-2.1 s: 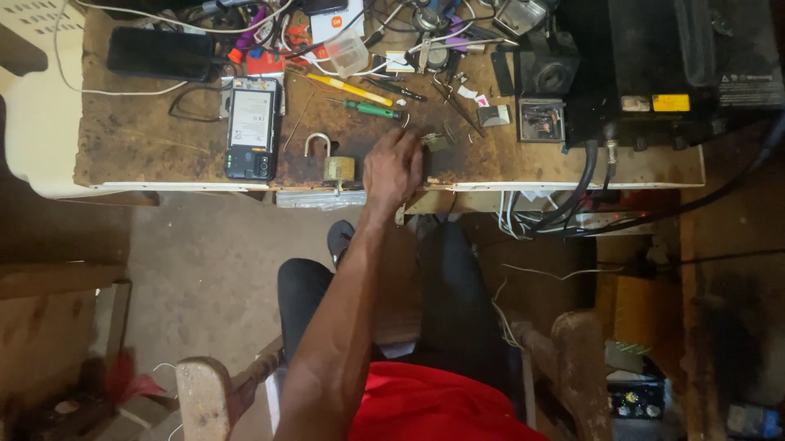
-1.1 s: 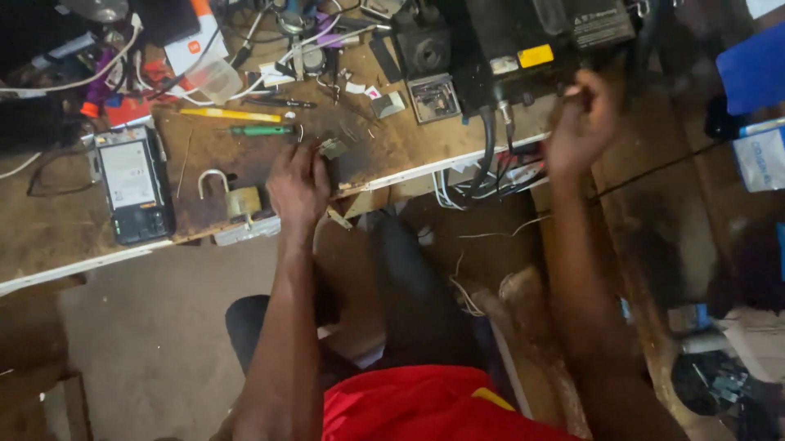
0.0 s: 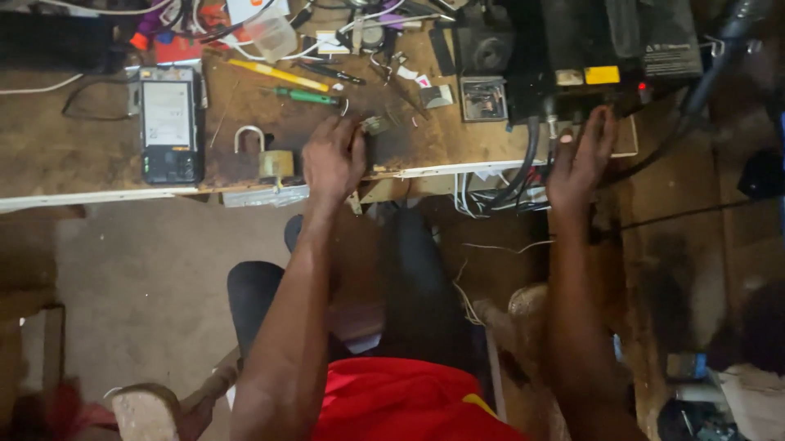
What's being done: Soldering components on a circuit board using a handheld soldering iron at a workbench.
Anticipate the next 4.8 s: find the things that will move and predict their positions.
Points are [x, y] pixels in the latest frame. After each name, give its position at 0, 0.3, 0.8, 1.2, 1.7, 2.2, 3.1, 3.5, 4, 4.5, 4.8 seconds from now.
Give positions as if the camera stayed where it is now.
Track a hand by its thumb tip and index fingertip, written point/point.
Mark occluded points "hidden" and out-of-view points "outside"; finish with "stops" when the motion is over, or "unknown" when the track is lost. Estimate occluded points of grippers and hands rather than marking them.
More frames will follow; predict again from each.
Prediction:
right hand: [571, 134]/[596, 109] [511, 144]/[517, 126] [383, 130]/[385, 109] [383, 124]/[373, 109] [386, 115]/[376, 108] stops

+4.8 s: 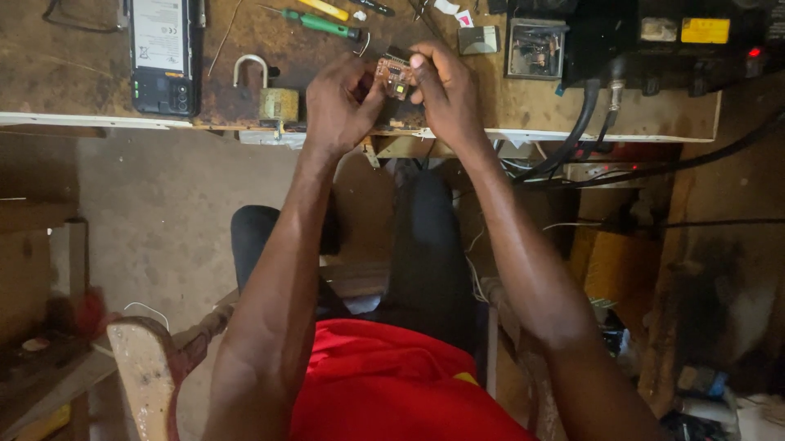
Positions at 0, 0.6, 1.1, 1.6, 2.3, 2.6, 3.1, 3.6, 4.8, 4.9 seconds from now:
right hand: [417, 59]/[408, 52] [416, 60]/[409, 55] [418, 56]/[410, 61] [413, 61]/[408, 61] [407, 72]/[405, 65] stops

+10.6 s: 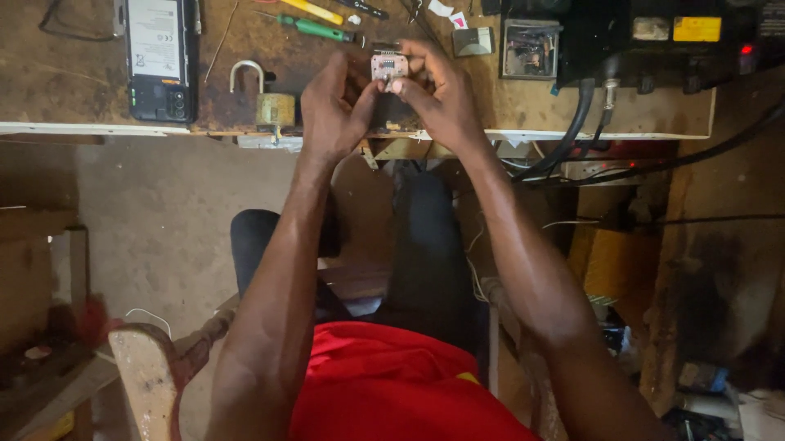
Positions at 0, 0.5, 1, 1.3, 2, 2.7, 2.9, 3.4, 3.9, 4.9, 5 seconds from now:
left hand: [381, 81]/[368, 75] [360, 70]/[352, 99] [369, 74]/[373, 83] [369, 75]/[372, 83] [374, 76]/[375, 81] [374, 77]/[375, 79] [374, 77]/[375, 79] [377, 80]/[366, 92] [378, 86]/[373, 81] [379, 84]/[365, 99] [378, 85]/[365, 97]
right hand: [399, 82]/[401, 46] [392, 91]/[397, 73] [405, 89]/[400, 82] [411, 90]/[401, 68] [406, 85]/[405, 45] [403, 80]/[401, 47] [403, 78]/[400, 46] [402, 79]/[398, 48] [401, 81]/[398, 50] [402, 81]/[400, 57] [403, 85]/[401, 67]

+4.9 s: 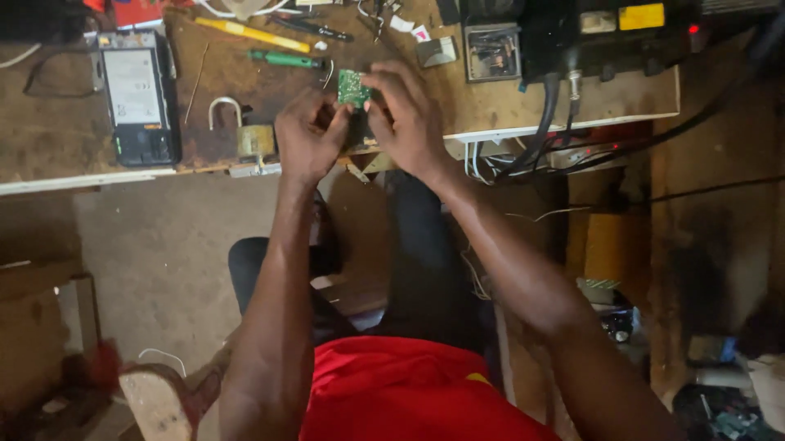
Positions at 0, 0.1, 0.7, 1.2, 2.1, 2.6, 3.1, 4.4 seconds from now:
black-handled soldering iron: hidden hidden hidden hidden [647, 199] [449, 87] [446, 111] [428, 114]
left hand: [349, 103]/[339, 119] [349, 104]/[338, 117] [354, 107]/[341, 121] [350, 105]/[339, 120] [347, 102]/[345, 106] [335, 101]/[339, 105] [330, 97]/[338, 100] [329, 96]/[337, 100]
right hand: [371, 98]/[366, 76] [372, 102]/[367, 85] outside/[783, 72] outside [699, 222]/[681, 209] [467, 102]/[478, 92] [454, 113]/[452, 103] [432, 127]/[432, 109]

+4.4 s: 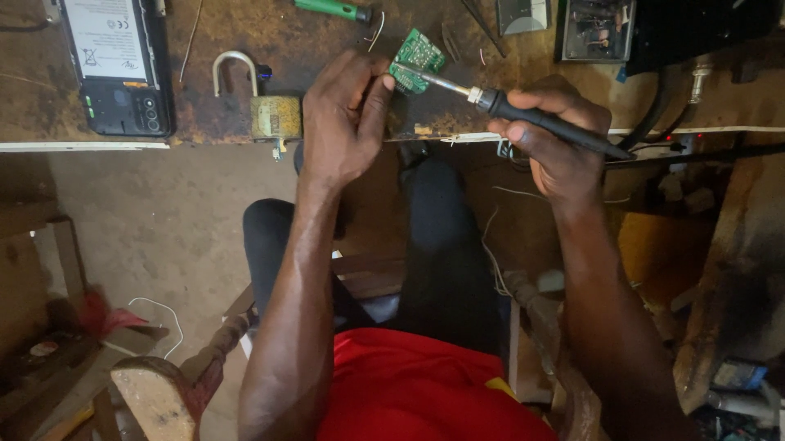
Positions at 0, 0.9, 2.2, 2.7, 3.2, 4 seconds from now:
left hand: [389, 78]/[394, 79] [387, 78]/[393, 79] [396, 80]/[392, 81] [393, 79]/[391, 82] [391, 79]/[388, 92] [401, 89]/[393, 84]

